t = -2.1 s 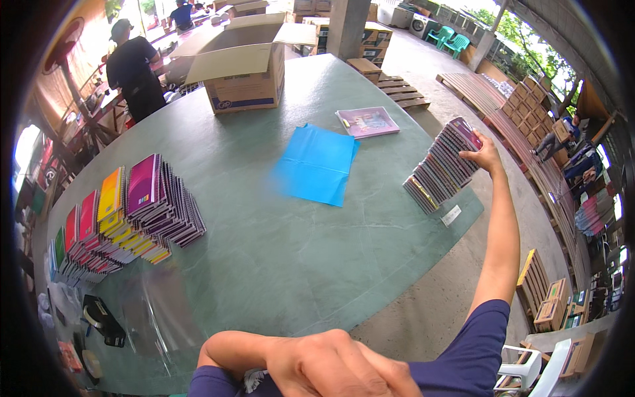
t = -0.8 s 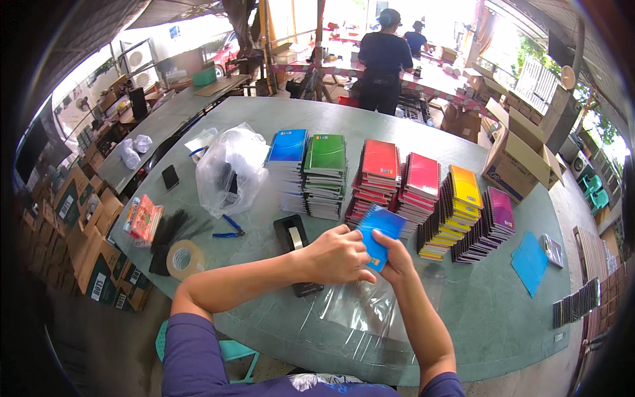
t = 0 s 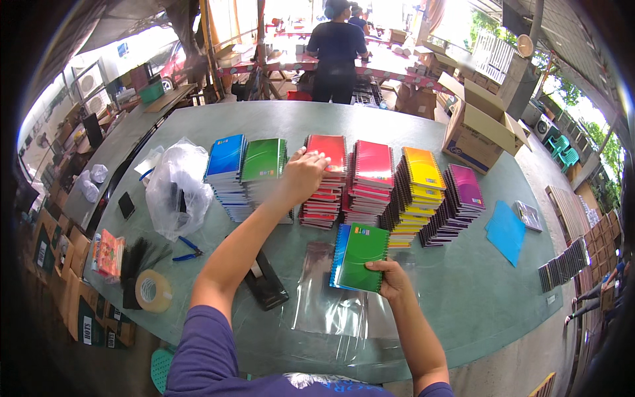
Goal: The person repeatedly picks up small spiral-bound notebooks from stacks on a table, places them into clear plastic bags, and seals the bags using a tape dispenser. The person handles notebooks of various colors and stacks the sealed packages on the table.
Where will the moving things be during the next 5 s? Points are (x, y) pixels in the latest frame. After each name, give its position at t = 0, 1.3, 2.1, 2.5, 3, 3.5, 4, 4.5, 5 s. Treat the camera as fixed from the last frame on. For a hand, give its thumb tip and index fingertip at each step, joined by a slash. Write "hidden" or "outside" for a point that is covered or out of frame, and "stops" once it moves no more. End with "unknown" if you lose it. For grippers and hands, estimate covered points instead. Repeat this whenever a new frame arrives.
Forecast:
bundle of small colorful spiral notebooks: (360, 257) (426, 272) (464, 282) (475, 279) (480, 283) (445, 277) (451, 281) (478, 286) (470, 291)
left hand: (332, 174)/(328, 161) (406, 263)/(403, 245) (429, 201)/(427, 185) (481, 248)/(479, 227) (444, 254)/(459, 257) (397, 205)/(404, 192) (388, 212)/(397, 196) (456, 291)/(460, 276) (429, 323)/(449, 306)
right hand: (371, 260)/(362, 250) (407, 267)/(394, 263) (446, 282)/(435, 275) (455, 277)/(438, 275) (460, 279)/(439, 276) (432, 270)/(417, 269) (440, 275)/(428, 274) (445, 282)/(426, 281) (459, 285)/(437, 282)

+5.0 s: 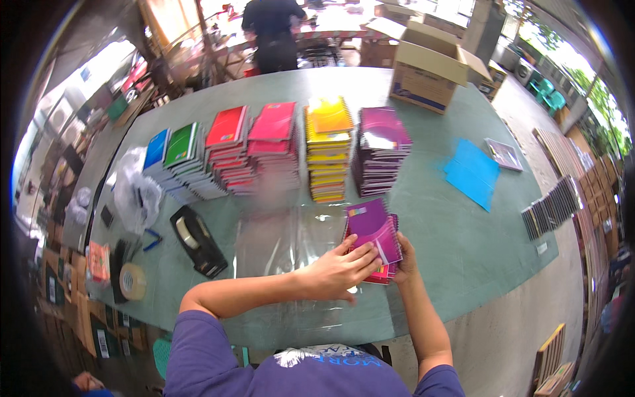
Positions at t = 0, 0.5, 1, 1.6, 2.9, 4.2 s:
bundle of small colorful spiral notebooks: (373, 241) (252, 262) (313, 281) (312, 293) (311, 268) (309, 273)
clear plastic wrapping sheet: (301, 260) (301, 260) (301, 260) (301, 260) (313, 278) (306, 272)
left hand: (356, 280)/(378, 260) (262, 285)/(244, 256) (314, 310)/(294, 267) (314, 308)/(295, 272) (318, 286)/(311, 273) (270, 262)/(265, 250)
right hand: (396, 234)/(372, 233) (312, 273)/(324, 249) (304, 309)/(327, 258) (305, 311)/(319, 272) (363, 264)/(367, 258) (312, 297)/(309, 286)

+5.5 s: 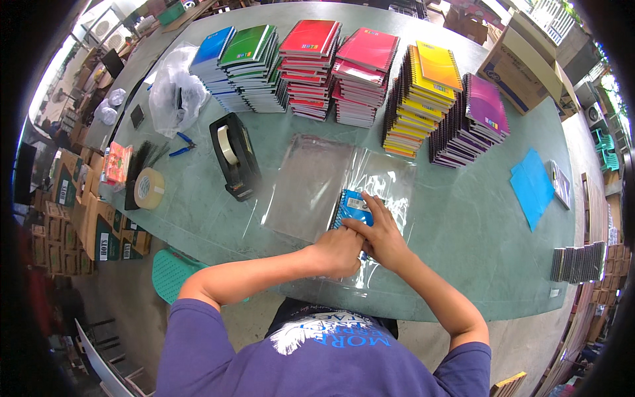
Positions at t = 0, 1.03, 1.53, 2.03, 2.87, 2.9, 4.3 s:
left hand: (358, 256)/(355, 248) (233, 176)/(234, 181) (257, 204)/(255, 204) (357, 215)/(342, 199) (351, 246)/(334, 198) (347, 245)/(330, 201) (336, 244)/(347, 233)
right hand: (362, 241)/(350, 218) (359, 235)/(363, 228) (358, 238)/(371, 192) (367, 227)/(391, 203) (364, 249)/(396, 219) (364, 250)/(395, 222) (362, 251)/(363, 237)

